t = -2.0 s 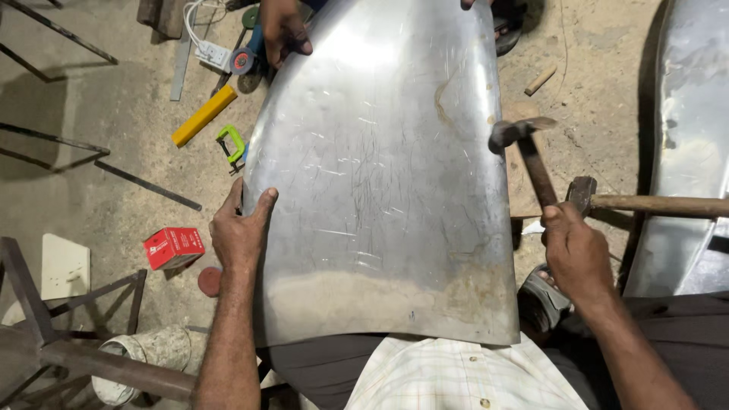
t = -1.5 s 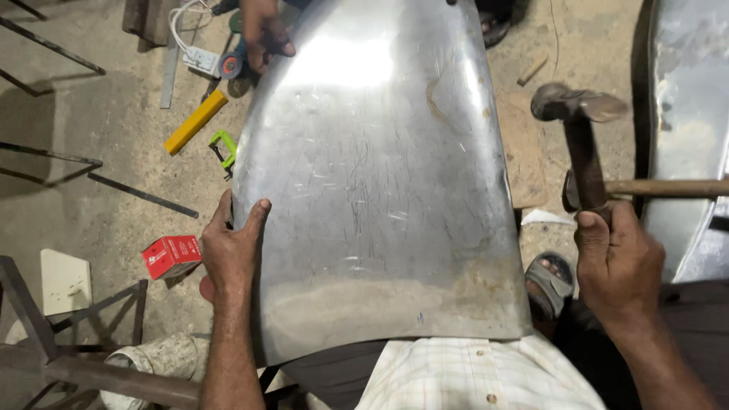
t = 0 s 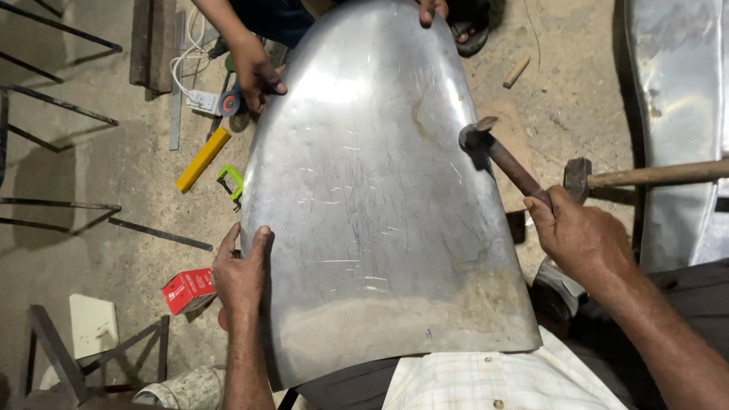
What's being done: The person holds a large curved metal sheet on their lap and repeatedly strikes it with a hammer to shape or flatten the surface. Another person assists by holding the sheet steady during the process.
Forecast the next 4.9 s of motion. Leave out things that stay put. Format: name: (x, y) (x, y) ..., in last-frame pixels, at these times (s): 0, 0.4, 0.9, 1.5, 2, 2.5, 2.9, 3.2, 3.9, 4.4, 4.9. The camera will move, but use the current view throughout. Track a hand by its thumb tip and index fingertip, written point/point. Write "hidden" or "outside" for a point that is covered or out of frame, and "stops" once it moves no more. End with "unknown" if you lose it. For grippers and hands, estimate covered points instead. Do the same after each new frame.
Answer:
steel hammer with dark handle: (513, 171) (564, 134) (558, 156) (576, 114) (526, 125) (559, 93) (538, 102) (529, 78) (611, 86) (508, 122) (508, 111)
left hand: (269, 231)/(236, 225) (277, 225)/(237, 216) (281, 219)/(243, 211) (282, 226)/(242, 216) (286, 224)/(244, 211) (287, 232)/(245, 219) (284, 227)/(243, 212) (286, 222)/(244, 207) (288, 233)/(244, 217) (288, 226)/(241, 211) (283, 224)/(235, 208)
right hand: (533, 211)/(556, 221) (582, 189)/(572, 203) (564, 197)/(573, 202) (580, 168)/(578, 188) (559, 175)/(580, 190) (565, 153)/(581, 162) (548, 143)/(576, 138) (555, 138)/(579, 147) (546, 165)/(568, 181) (532, 164)/(552, 158) (534, 165)/(552, 156)

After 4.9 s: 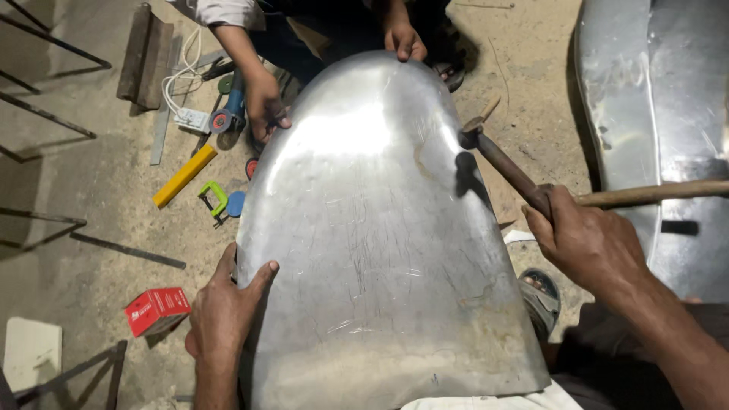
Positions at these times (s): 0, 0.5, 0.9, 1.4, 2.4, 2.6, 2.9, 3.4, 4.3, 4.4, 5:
steel hammer with dark handle: (508, 171) (509, 196) (504, 218) (507, 213) (496, 169) (522, 142) (539, 123) (484, 172) (539, 170) (493, 190) (504, 194)
left hand: (277, 264)/(227, 243) (345, 100)/(300, 62) (341, 102)/(299, 83) (366, 115)/(321, 73) (363, 118)/(305, 87) (364, 116)/(304, 83) (361, 117)/(305, 88) (357, 121)/(303, 88) (348, 124)/(294, 102) stops
right hand: (533, 224)/(549, 217) (524, 233)/(523, 250) (491, 263)/(507, 270) (511, 250)/(509, 261) (519, 208)/(534, 220) (536, 183)/(538, 200) (541, 178)/(546, 192) (512, 210)/(525, 224) (551, 208)/(543, 221) (517, 229)/(527, 238) (527, 231)/(534, 237)

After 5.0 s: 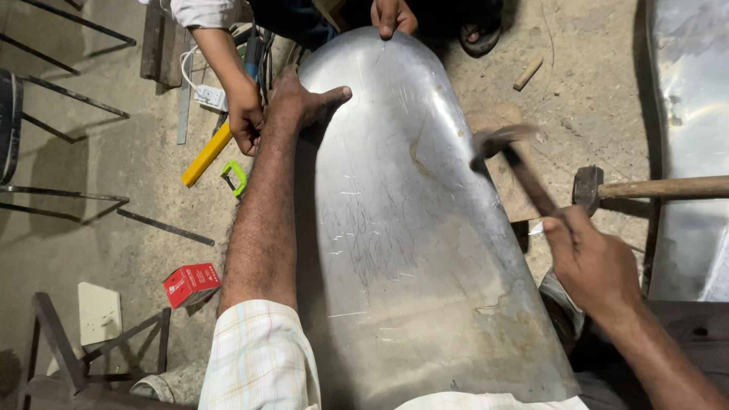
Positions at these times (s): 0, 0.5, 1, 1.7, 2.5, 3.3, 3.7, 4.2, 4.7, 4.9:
large curved metal sheet: (387, 225) (382, 229) (395, 215) (402, 226) (391, 222) (377, 224) (372, 226) (368, 223) (377, 221) (374, 222)
steel hammer with dark handle: (529, 180) (578, 179) (519, 178) (522, 154) (533, 188) (541, 152) (516, 166) (520, 141) (524, 207) (546, 177)
left hand: (350, 95)/(289, 68) (346, 100)/(288, 66) (352, 95)/(289, 67) (355, 96)/(292, 65) (289, 263)/(224, 228) (280, 257)/(234, 232) (276, 256)/(234, 227) (272, 251)/(231, 213) (268, 248)/(224, 220) (265, 246)/(222, 217)
right hand: (553, 226)/(563, 230) (586, 230)/(575, 241) (559, 239)/(592, 242) (545, 214)/(573, 221) (552, 227)/(572, 232) (562, 191)/(574, 195) (556, 211)/(586, 211) (548, 208)/(577, 205) (551, 250)/(582, 238) (573, 248)/(599, 244)

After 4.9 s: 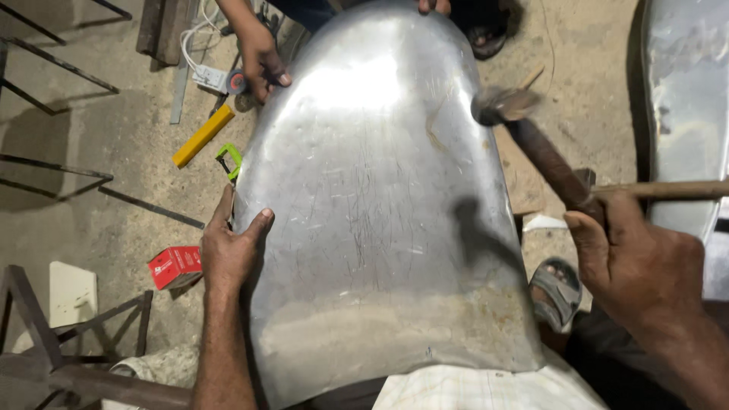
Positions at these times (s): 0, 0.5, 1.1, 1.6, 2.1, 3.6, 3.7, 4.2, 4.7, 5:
large curved metal sheet: (378, 199) (380, 205) (384, 207) (384, 204) (380, 205) hidden hidden (377, 221) (388, 175) (388, 175)
steel hammer with dark handle: (544, 157) (531, 204) (535, 173) (528, 173) (566, 173) outside outside hidden hidden hidden
rusty steel pipe stand with angle-iron legs: (125, 388) (125, 388) (125, 388) (125, 388) (125, 388) hidden hidden hidden (179, 388) (200, 372)
left hand: (272, 214)/(229, 184) (270, 217)/(231, 196) (269, 211)/(242, 194) (270, 207)/(249, 194) (267, 207)/(250, 223) unknown
right hand: (568, 220)/(590, 220) (550, 247)/(570, 228) (556, 223)/(552, 234) (553, 222)/(556, 230) (576, 232)/(572, 244) outside outside outside (453, 345)/(448, 318) (393, 380)/(390, 359)

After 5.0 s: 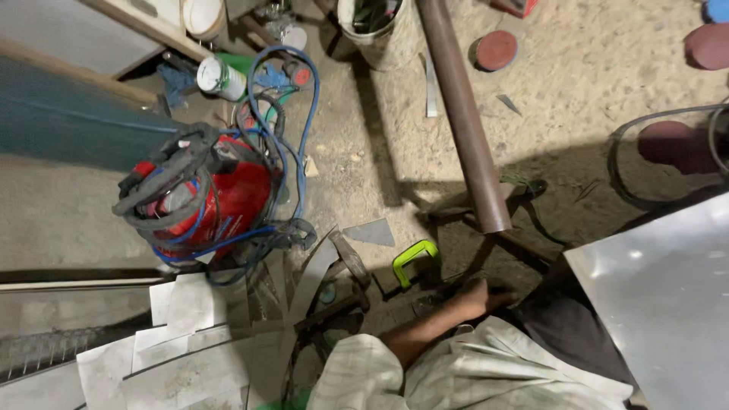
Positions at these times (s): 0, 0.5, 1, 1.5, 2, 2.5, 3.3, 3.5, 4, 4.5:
large curved metal sheet: (678, 307) (678, 307) (678, 307) (678, 307) (678, 307) (678, 307) (678, 307) (678, 307) outside outside
wooden mallet: hidden (520, 247) (520, 247) (526, 251) (531, 255) hidden outside outside outside outside
rusty steel pipe stand with angle-iron legs: (453, 91) (448, 92) (341, 127) hidden hidden hidden hidden hidden hidden hidden
left hand: (518, 291)/(513, 284) (491, 214)/(471, 186) (372, 204)/(352, 195) (534, 268)/(525, 247) (481, 216)/(463, 212) outside (563, 371)/(560, 351) outside outside outside
right hand: (557, 340)/(563, 322) (523, 280)/(529, 273) (534, 302)/(539, 295) outside outside outside outside outside outside outside

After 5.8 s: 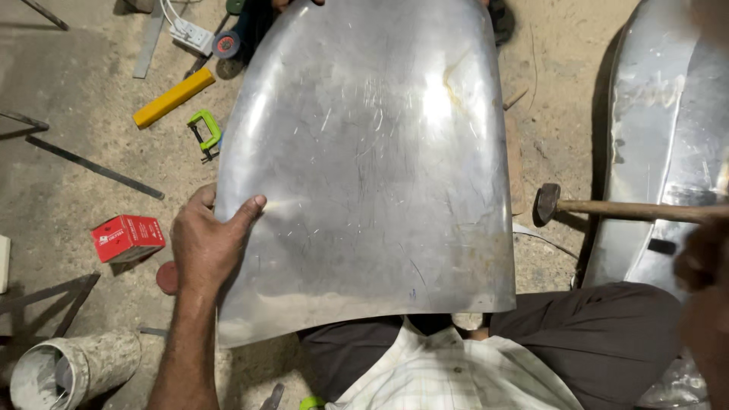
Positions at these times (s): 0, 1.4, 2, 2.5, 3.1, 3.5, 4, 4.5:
large curved metal sheet: (367, 154) (362, 147) (366, 144) (364, 141) (361, 145) (361, 147) (365, 142) (362, 126)
wooden mallet: hidden (535, 175) (619, 116) (686, 185) (538, 150) (537, 149) (604, 95) (706, 83)
left hand: (262, 202)/(235, 195) (244, 186)/(218, 188) (248, 188)/(223, 192) (250, 190)/(226, 193) (254, 197)/(227, 198) (252, 192)/(230, 201) (248, 186)/(231, 196) (249, 173)/(235, 188)
right hand: (678, 248)/(638, 231) (549, 212)/(560, 224) (622, 226)/(605, 235) (654, 255)/(613, 250) (568, 227)/(554, 252) (564, 223)/(551, 244) (612, 210)/(589, 220) (643, 230)/(600, 245)

